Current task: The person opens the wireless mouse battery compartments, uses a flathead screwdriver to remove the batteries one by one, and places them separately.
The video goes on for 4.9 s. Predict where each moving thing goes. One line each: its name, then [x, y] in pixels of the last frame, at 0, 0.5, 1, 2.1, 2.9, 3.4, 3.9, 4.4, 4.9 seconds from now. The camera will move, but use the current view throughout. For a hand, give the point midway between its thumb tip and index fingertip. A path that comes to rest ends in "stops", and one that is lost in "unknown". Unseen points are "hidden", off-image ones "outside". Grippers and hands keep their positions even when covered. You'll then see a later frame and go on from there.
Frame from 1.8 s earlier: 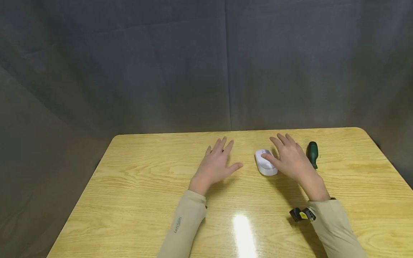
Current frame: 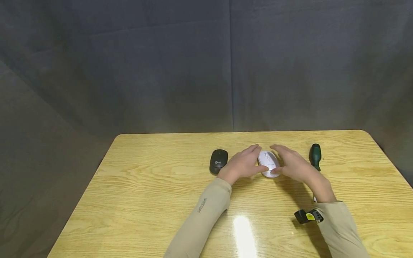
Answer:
white wireless mouse: [268, 164] [268, 164] [269, 164] [269, 165] [266, 156] [265, 154] [261, 156] stops
left hand: [261, 155] [264, 160] [265, 162] [264, 162] [262, 152] [259, 148] stops
right hand: [267, 157] [267, 161] [266, 164] [266, 163] [268, 147] [266, 144] [262, 146] stops

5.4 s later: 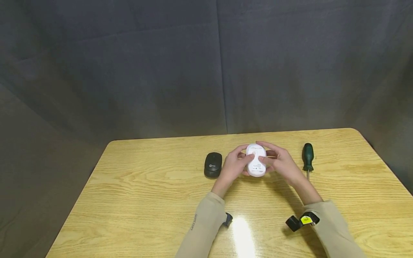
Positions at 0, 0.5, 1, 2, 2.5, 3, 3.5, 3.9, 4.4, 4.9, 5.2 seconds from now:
white battery cover: [258, 148] [259, 147] [262, 149] [277, 149] [283, 158] [282, 164] stops
right hand: [256, 149] [257, 148] [261, 147] [275, 145] [279, 154] [280, 161] [281, 160] [286, 152] [298, 147] [305, 149] [306, 152]

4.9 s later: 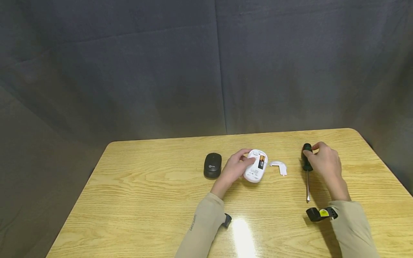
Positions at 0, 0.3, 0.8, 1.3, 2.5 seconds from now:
green-handled screwdriver: [307, 168] [307, 168] [307, 169] [309, 167] [306, 144]
right hand: [305, 149] [305, 152] [302, 158] [303, 154] [303, 134]

